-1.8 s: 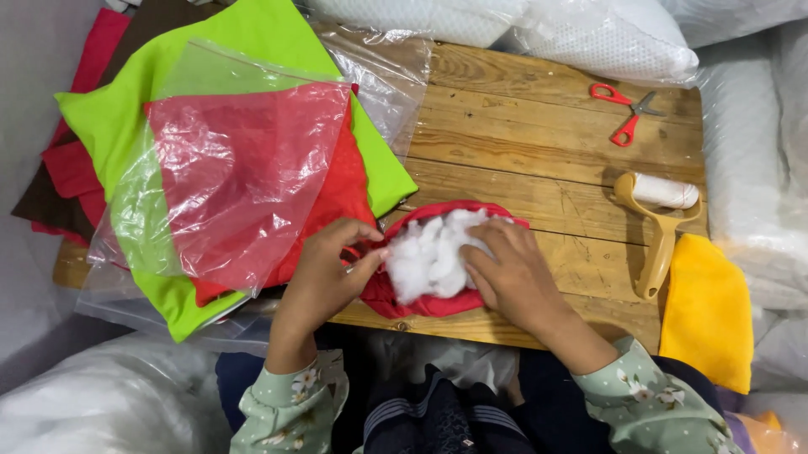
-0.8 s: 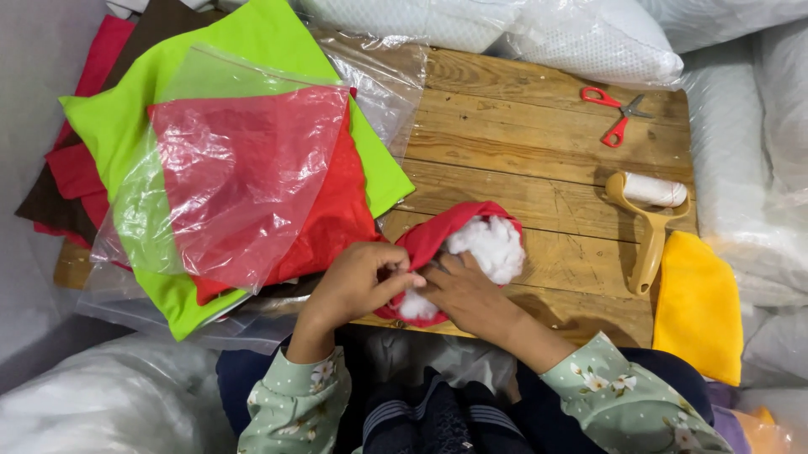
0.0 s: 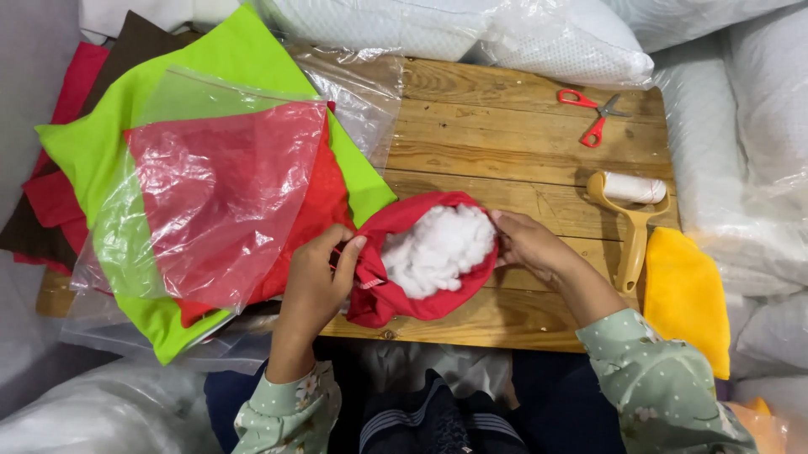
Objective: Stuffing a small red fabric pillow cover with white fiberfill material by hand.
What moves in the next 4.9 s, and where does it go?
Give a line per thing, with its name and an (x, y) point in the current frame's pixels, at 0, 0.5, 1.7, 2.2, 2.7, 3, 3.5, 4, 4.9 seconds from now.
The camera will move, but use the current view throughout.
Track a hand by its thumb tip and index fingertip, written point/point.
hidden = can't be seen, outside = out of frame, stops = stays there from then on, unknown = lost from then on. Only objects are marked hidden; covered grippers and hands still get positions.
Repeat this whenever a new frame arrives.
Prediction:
small red fabric pillow cover: (423, 259) (402, 268) (470, 262) (467, 284) (471, 273) (464, 280) (453, 280) (446, 288) (455, 282)
left hand: (361, 240)/(357, 250) (436, 274)/(451, 239) (385, 257)/(373, 219) (372, 269)/(408, 254) (409, 296)/(435, 240) (381, 288)/(407, 241) (456, 303)/(453, 294) (425, 301)/(424, 299) (400, 288)/(405, 265)
right hand: (492, 217)/(475, 213) (456, 259)/(451, 252) (537, 251)/(536, 231) (537, 247)/(544, 241) (453, 279)/(444, 270) (486, 272)/(488, 272) (485, 300)/(471, 296) (496, 286)/(489, 292) (462, 301)/(431, 283)

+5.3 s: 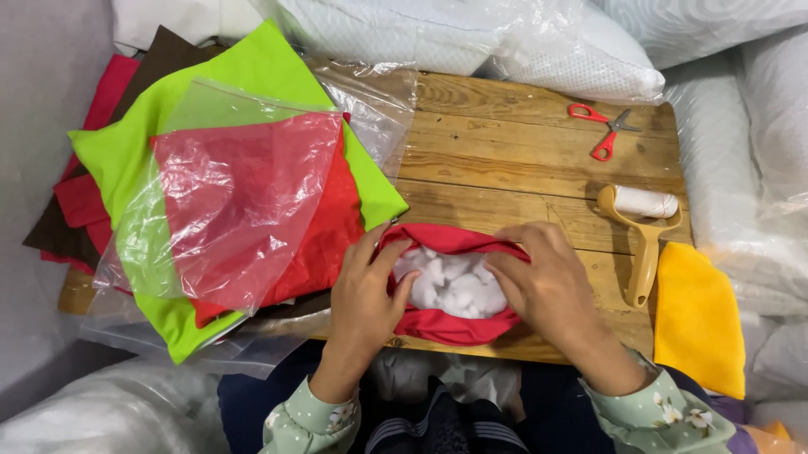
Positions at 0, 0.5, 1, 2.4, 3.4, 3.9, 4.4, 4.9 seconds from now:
handful of white fiberfill: hidden hidden hidden hidden outside (377, 303) (488, 281) (461, 281)
left hand: (412, 272)/(407, 242) (385, 277)/(395, 235) (410, 286)/(407, 253) outside outside outside (501, 296)/(518, 264) (434, 272)/(444, 270)
right hand: (488, 267)/(489, 263) (528, 287)/(512, 237) (478, 305)/(461, 288) (303, 390)/(273, 385) outside (390, 301)/(430, 309) (490, 309)/(496, 300) (511, 272)/(503, 278)

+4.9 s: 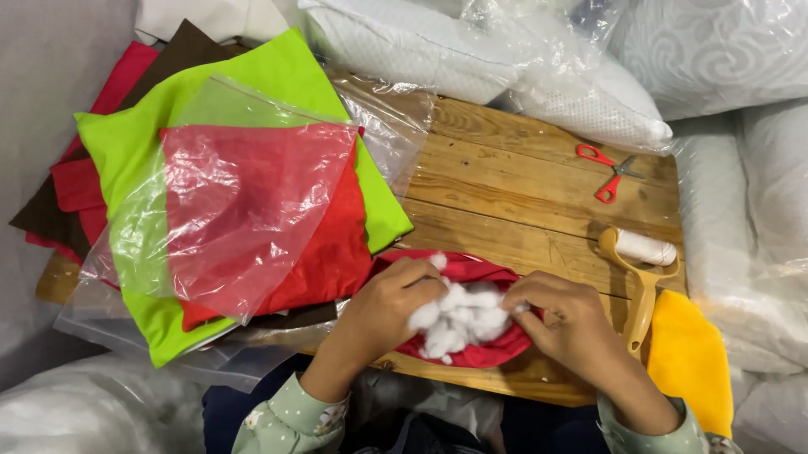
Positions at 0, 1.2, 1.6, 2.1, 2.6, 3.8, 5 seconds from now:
handful of white fiberfill: (461, 310) (446, 287) (421, 283) (446, 305) (442, 281) (460, 309) (470, 304)
left hand: (434, 298)/(444, 297) (432, 288)/(445, 278) (426, 286)/(430, 268) (462, 312)/(461, 298) (426, 286)/(428, 285) (470, 330)/(484, 289) (443, 291)/(461, 266)
right hand: (511, 305)/(503, 311) (504, 288)/(495, 288) (463, 312)/(458, 306) (472, 312)/(464, 296) (523, 286)/(514, 275) (480, 307)/(475, 300) (502, 299)/(491, 302)

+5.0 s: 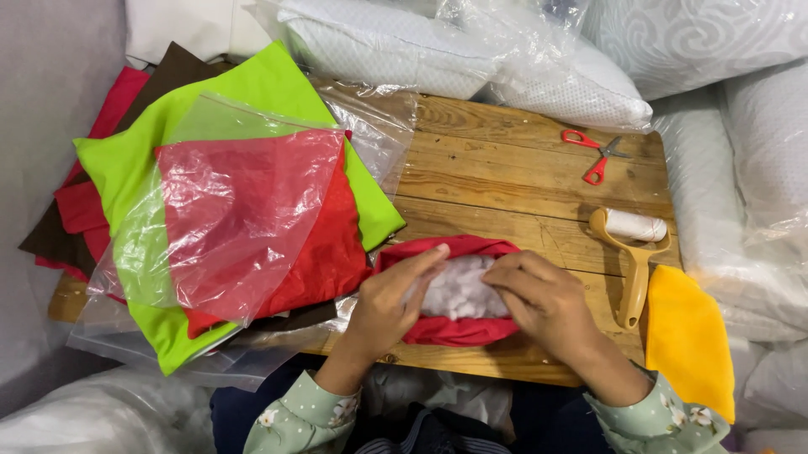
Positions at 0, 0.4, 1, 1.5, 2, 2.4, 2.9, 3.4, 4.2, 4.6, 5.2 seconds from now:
small red fabric pillow cover: (452, 290) (452, 290) (452, 290) (452, 290) (460, 288) (463, 288) (466, 295) (466, 294) (464, 316) (493, 296) (470, 302)
handful of white fiberfill: (460, 288) (450, 293) (477, 299) (445, 276) (462, 290) (435, 280) hidden hidden hidden hidden hidden
left hand: (433, 277)/(448, 251) (428, 287)/(442, 251) (448, 293)/(467, 289) (378, 254)/(391, 253) (438, 293)/(450, 277) (406, 284)/(414, 263) (404, 308)/(432, 242) (415, 294)/(421, 236) (452, 303)/(474, 284) (449, 294)/(461, 286) (396, 265)/(387, 240)
right hand: (491, 281)/(480, 285) (452, 315)/(454, 280) (493, 296)/(475, 285) (553, 246)/(549, 240) (490, 295)/(463, 279) (470, 288)/(463, 284) (453, 303)/(450, 296) (487, 312)/(469, 300) (475, 329)/(466, 306) (485, 311)/(477, 283) (498, 354)/(478, 322)

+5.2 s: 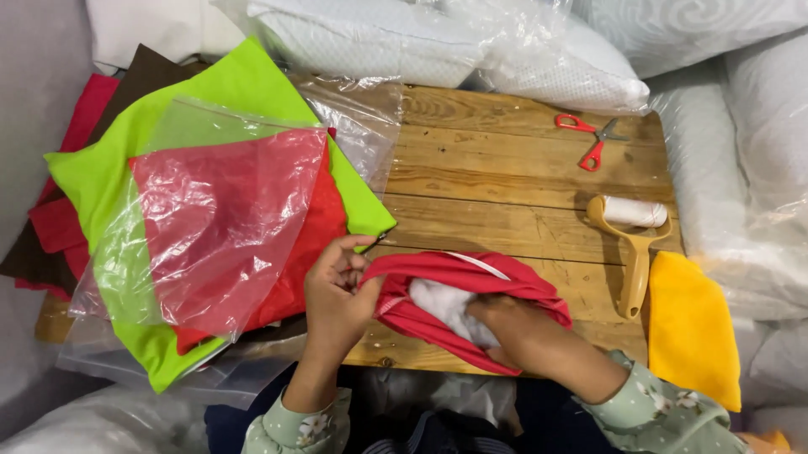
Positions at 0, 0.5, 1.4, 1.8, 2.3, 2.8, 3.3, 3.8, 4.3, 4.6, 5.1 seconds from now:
small red fabric pillow cover: (462, 306) (460, 277) (478, 269) (453, 311) (470, 287) (479, 298) (463, 311) (472, 309) (464, 321) (472, 311) (442, 283)
left hand: (386, 269)/(375, 244) (405, 273)/(387, 239) (394, 282)/(378, 245) (368, 286)/(396, 281) (407, 286)/(416, 263) (422, 321)/(446, 320) (400, 312)/(414, 263) (414, 338)/(433, 259) (409, 333)/(418, 251) (404, 329)/(410, 248) (358, 347)/(362, 280)
right hand: (496, 352)/(475, 320) (522, 258)/(536, 229) (571, 241)/(560, 231) (507, 313)/(486, 291) (524, 320)/(523, 269) (512, 339)/(515, 258) (520, 304)/(514, 255) (488, 344)/(465, 286) (469, 308)/(459, 291) (463, 320)/(449, 302) (451, 317)/(443, 297)

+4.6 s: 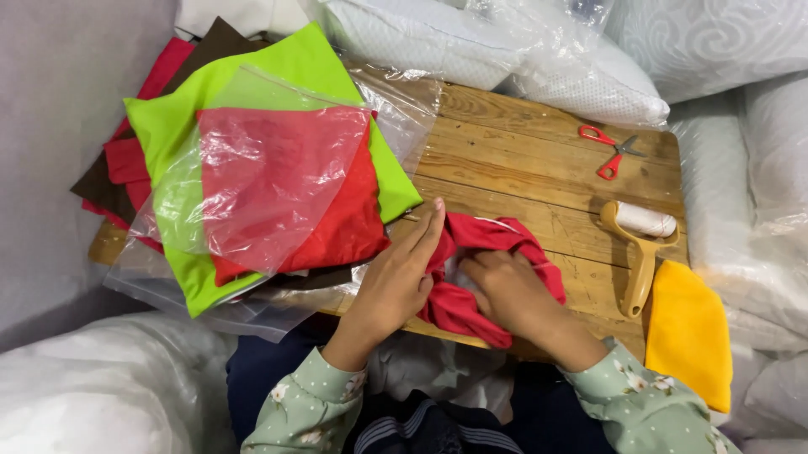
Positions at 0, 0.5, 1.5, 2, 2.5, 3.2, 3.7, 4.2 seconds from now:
small red fabric pillow cover: (486, 275) (461, 248) (461, 248) (461, 248) (461, 248) (461, 248) (461, 248) (482, 264)
small tuft of white fiberfill: hidden hidden outside (159, 394) (505, 259) (484, 255) (454, 230) (482, 274)
left hand: (425, 277)/(441, 201) (383, 286)/(399, 218) outside outside (521, 301)/(538, 237) (484, 253)/(496, 227) (434, 224)/(449, 207) (450, 282)/(452, 261)
right hand: (475, 289)/(463, 272) (470, 268)/(465, 250) outside (165, 411)/(169, 388) (521, 262)/(498, 228) (511, 246)/(504, 231) (547, 231)/(549, 214) (504, 307)/(500, 243)

